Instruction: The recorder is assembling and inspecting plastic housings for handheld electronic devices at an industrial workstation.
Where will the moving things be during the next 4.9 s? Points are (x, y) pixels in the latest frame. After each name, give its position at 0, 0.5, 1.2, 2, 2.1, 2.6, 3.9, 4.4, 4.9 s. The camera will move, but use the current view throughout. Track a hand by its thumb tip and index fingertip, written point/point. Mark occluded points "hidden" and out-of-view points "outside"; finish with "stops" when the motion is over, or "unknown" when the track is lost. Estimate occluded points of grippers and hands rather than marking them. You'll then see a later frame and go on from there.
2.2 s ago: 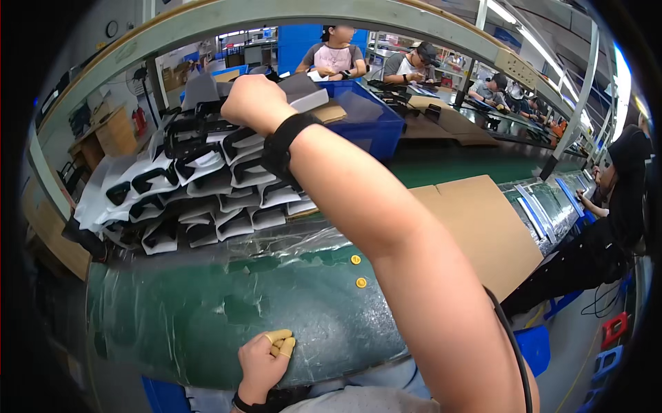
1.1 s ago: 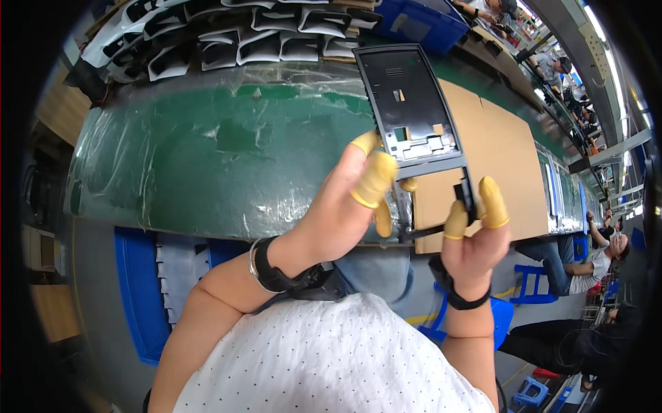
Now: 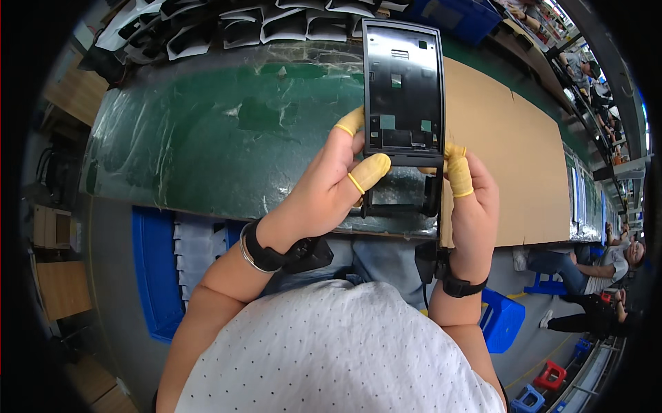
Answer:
black plastic device housing: (402, 122) (420, 132) (413, 121) (413, 112) (408, 101) (421, 127) (424, 155) (422, 150) (306, 109)
left hand: (387, 163)/(377, 106) (390, 201)/(379, 128) (392, 166)/(389, 111) (320, 106)/(304, 59) (314, 110)/(259, 11) (384, 192)/(371, 143) (393, 173)/(387, 154) (394, 176)/(387, 154) (279, 146)/(273, 126)
right hand: (452, 159)/(435, 144) (425, 197)/(428, 178) (432, 170)/(427, 155) (455, 165)/(457, 148) (475, 157)/(481, 139) (467, 141)/(456, 136) (454, 170)/(458, 147) (449, 172)/(446, 168) outside

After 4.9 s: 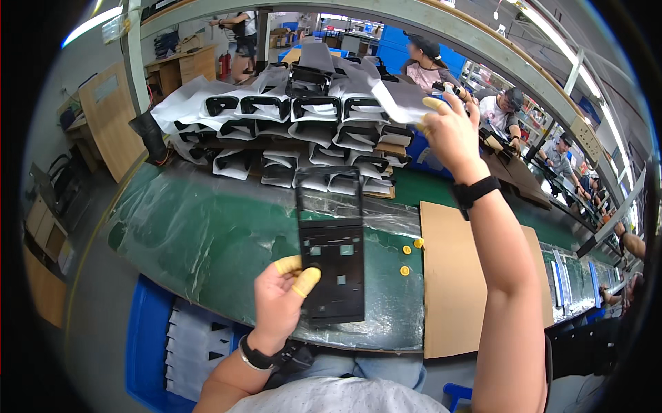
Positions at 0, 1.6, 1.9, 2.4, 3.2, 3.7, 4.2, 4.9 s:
black plastic device housing: (332, 251) (354, 242) (366, 256) (361, 260) (373, 259) (369, 267) (371, 268) (376, 266)
white foam sleeve: (398, 98) (320, 288) stops
left hand: (313, 273)/(309, 258) (333, 234)/(349, 234) (348, 261)/(354, 256) (344, 267)/(348, 260) (351, 274)/(353, 266) (355, 273)/(355, 271) (355, 273)/(357, 271) (365, 279)/(355, 261)
right hand: (430, 125)/(434, 117) (334, 338)/(334, 308) (395, 276)/(390, 269) (390, 276)/(382, 273) (397, 277)/(397, 263) stops

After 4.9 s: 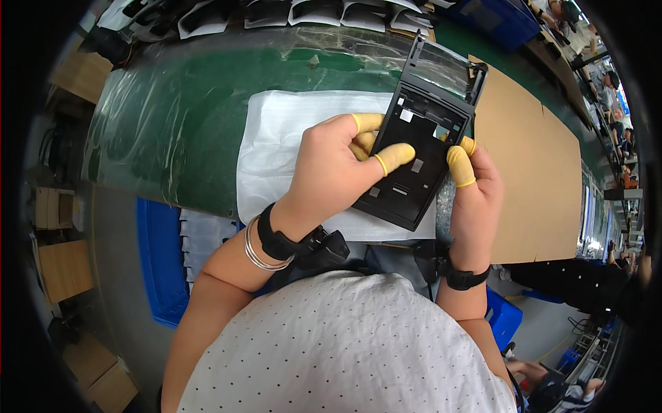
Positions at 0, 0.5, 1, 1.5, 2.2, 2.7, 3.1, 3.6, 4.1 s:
black plastic device housing: (421, 137) (414, 145) (415, 140) (416, 141) (420, 140) (420, 140) (422, 138) (434, 139) (503, 155)
left hand: (404, 155)/(390, 125) (385, 134)/(386, 131) (383, 133)/(384, 127) (397, 153)/(383, 131) (381, 178)/(397, 123) (382, 178)/(398, 124) (382, 175)/(400, 124) (385, 172)/(392, 119) (383, 182)/(390, 149)
right hand: (450, 153)/(447, 138) (447, 148)/(436, 139) (447, 151)/(439, 135) (447, 151)/(438, 138) (448, 151)/(438, 143) (449, 150)/(438, 143) (448, 153)/(439, 144) (463, 154)/(456, 139) (524, 183)/(521, 167)

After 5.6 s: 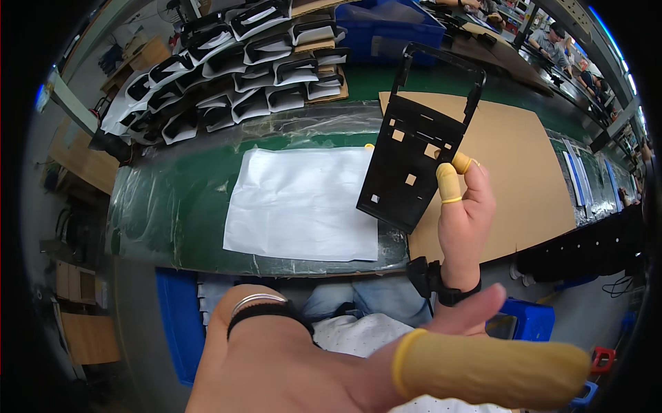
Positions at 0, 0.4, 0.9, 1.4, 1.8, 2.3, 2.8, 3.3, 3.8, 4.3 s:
black plastic device housing: (419, 142) (419, 157) (398, 174) (386, 178) (397, 183) (413, 176) (443, 178) (486, 151) (458, 80) (435, 77)
white foam sleeve: (305, 203) (305, 203) (305, 203) (306, 189) (345, 191) (318, 198) (327, 197) stops
left hand: (328, 380)/(318, 285) (345, 207)/(343, 172) (361, 192)/(352, 156) (367, 201)/(350, 160) (331, 210)/(329, 193) (289, 245)/(281, 211) (285, 215)/(271, 205) (422, 170)/(421, 165) (420, 171)/(422, 167) (418, 157)/(374, 94)
right hand: (443, 169)/(445, 153) (449, 174)/(443, 159) (430, 176)/(423, 163) (417, 185)/(407, 170) (426, 187)/(416, 176) (443, 182)/(432, 168) (465, 193)/(458, 180) (508, 163)/(503, 152) (485, 81)/(473, 76) (462, 84)/(454, 77)

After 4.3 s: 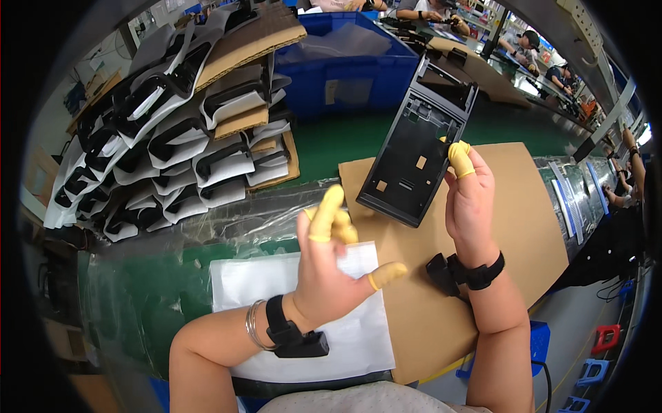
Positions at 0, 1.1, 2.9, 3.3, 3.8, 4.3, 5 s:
black plastic device housing: (418, 141) (394, 167) outside (378, 4) outside outside outside
left hand: (399, 273)/(335, 190) (410, 306)/(370, 188) (402, 267)/(394, 223) (397, 272)/(391, 237) (402, 284)/(395, 265) (405, 281)/(400, 250) (408, 276)/(403, 249)
right hand: (455, 151)/(443, 138) (505, 193)/(437, 104) outside outside outside (381, 2)/outside (381, 14)/(390, 18)

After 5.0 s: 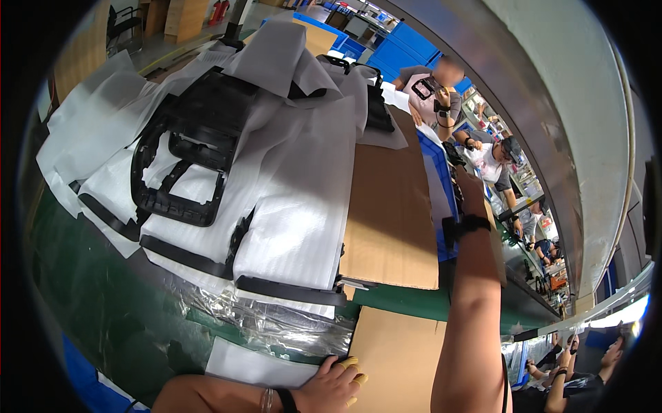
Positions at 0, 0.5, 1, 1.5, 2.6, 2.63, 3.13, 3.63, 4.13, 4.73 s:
right hand: (455, 172)/(456, 177) (470, 172)/(475, 171) (446, 139)/(457, 126) (440, 134)/(464, 111) (436, 133)/(423, 104) (437, 135)/(427, 103) (448, 150)/(453, 112) (450, 151)/(451, 115) (445, 151)/(462, 112) (447, 152)/(461, 110)

